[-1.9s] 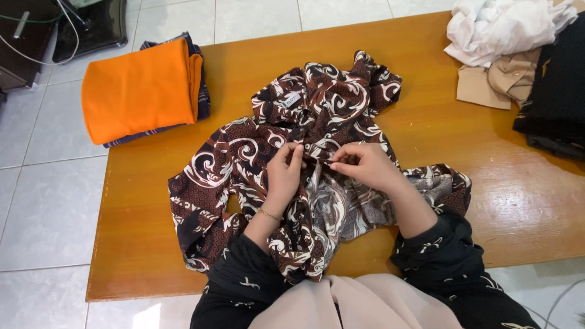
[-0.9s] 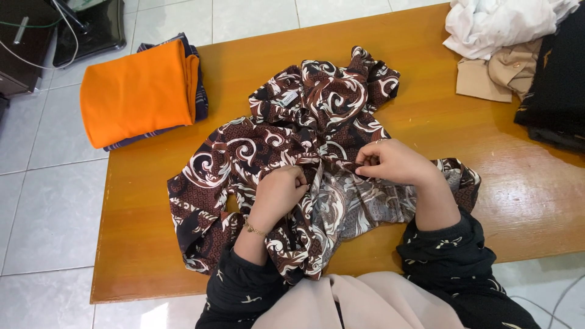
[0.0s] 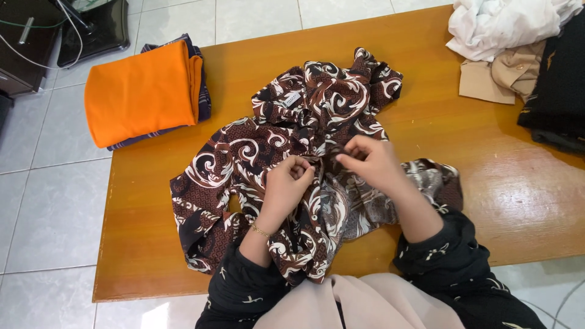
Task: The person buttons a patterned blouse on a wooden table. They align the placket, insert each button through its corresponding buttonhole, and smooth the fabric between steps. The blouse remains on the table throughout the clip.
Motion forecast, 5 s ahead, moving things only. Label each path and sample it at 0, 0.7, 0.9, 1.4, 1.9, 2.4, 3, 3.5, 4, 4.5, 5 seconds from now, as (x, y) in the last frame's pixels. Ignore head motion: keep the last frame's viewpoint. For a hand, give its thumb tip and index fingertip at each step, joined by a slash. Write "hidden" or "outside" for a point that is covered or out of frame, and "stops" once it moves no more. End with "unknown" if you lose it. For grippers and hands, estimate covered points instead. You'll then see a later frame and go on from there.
brown and white patterned blouse: (305, 150) (304, 151) (304, 151) (303, 152) (304, 151) (303, 150) (303, 150) (299, 155) stops
left hand: (313, 173)/(310, 172) (317, 169)/(316, 169) (317, 170)/(316, 169) (318, 170)/(319, 168) (319, 170)/(316, 170) (315, 169)/(310, 170) (315, 168)/(310, 169) (289, 152)/(286, 154) (298, 162)/(290, 163) (313, 214)/(304, 213) (314, 198)/(308, 197)
right hand: (339, 163)/(344, 158) (327, 168)/(325, 165) (328, 168)/(325, 164) (327, 173)/(325, 169) (320, 175)/(324, 173) (319, 177)/(322, 175) (328, 169)/(325, 170) (335, 165)/(332, 161) (346, 168)/(347, 164) (344, 169)/(347, 166) (325, 188)/(322, 187)

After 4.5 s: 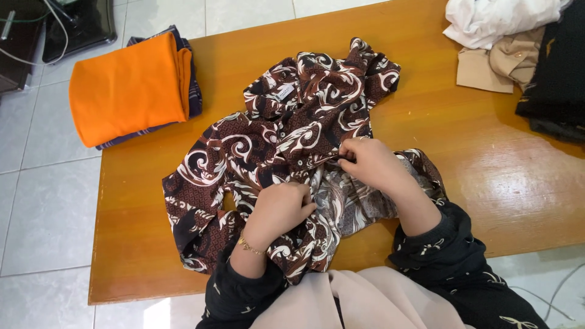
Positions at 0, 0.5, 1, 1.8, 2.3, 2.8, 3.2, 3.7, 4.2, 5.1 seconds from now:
left hand: (311, 208)/(302, 208) (311, 192)/(305, 192) (312, 177)/(311, 179) (310, 171)/(311, 170) (312, 171)/(312, 169) (310, 173)/(306, 172) (312, 166)/(308, 163) (328, 182)/(324, 175) (325, 183)/(323, 177) (288, 157)/(285, 157)
right hand: (342, 162)/(344, 159) (322, 182)/(319, 181) (320, 176)/(318, 175) (327, 168)/(320, 167) (321, 175)/(320, 172) (316, 176)/(322, 176) (325, 165)/(322, 163) (348, 130)/(348, 128) (344, 133)/(344, 132) (363, 137)/(364, 133)

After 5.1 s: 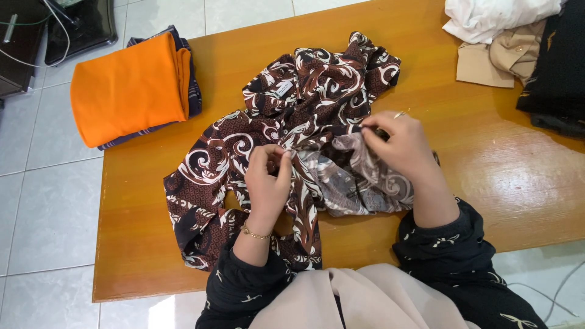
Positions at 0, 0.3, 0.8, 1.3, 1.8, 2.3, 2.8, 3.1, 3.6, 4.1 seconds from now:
left hand: (287, 154)/(284, 154) (259, 142)/(256, 144) (330, 196)/(327, 191) (320, 175)/(314, 171) (318, 172)/(316, 170) (317, 173)/(318, 170) (317, 170)/(317, 168) (314, 165)/(316, 168) (313, 166)/(311, 168) (313, 166)/(310, 167)
right hand: (363, 132)/(363, 129) (359, 147)/(360, 143) (347, 171)/(352, 168) (327, 185)/(330, 180) (326, 176)/(332, 172) (327, 167)/(328, 165) (326, 168)/(323, 167) stops

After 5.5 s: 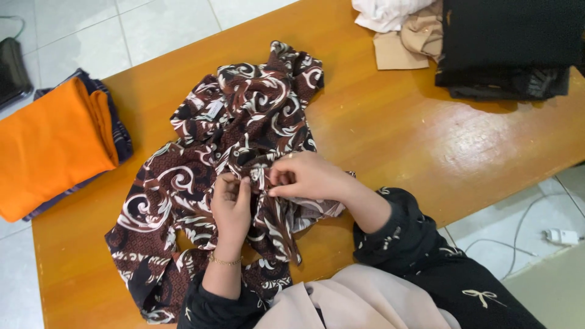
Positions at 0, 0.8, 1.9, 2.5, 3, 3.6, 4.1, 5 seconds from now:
brown and white patterned blouse: (227, 163) (216, 166) (219, 168) (218, 172) (223, 170) (221, 173) stops
left hand: (243, 181)/(237, 182) (229, 182)/(222, 165) (227, 219)/(231, 168) (264, 217)/(252, 224) (262, 215)/(252, 216) (258, 204)/(251, 206) (254, 200)/(255, 199) (257, 195)/(260, 192)
right hand: (271, 194)/(275, 185) (287, 170)/(280, 169) (281, 165)/(278, 164) (279, 166)/(277, 165) (277, 168)/(276, 167) (268, 200)/(263, 197) (266, 193)/(260, 192) (267, 189)/(262, 186)

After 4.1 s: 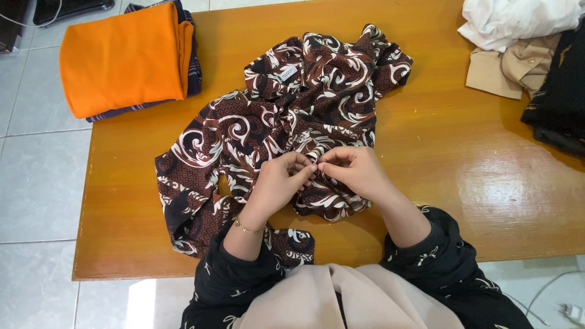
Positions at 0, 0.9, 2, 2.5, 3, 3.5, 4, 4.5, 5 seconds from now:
brown and white patterned blouse: (289, 135) (287, 134) (286, 131) (285, 131) (289, 129) (288, 128) (288, 128) (287, 128) (302, 175)
left hand: (311, 169)/(312, 169) (314, 166)/(317, 164) (307, 159)/(310, 164) (314, 160)/(315, 168) (310, 153)/(311, 157) (314, 158)/(316, 159) (315, 157)/(314, 156) (318, 159)/(316, 159) (250, 162)/(251, 153)
right hand: (324, 167)/(319, 164) (326, 163)/(323, 159) (318, 165)/(322, 162) (321, 165)/(320, 159) (318, 159)/(321, 154) (325, 153)/(324, 155) (324, 153)/(323, 157) (334, 142)/(327, 127) (370, 215)/(354, 208)

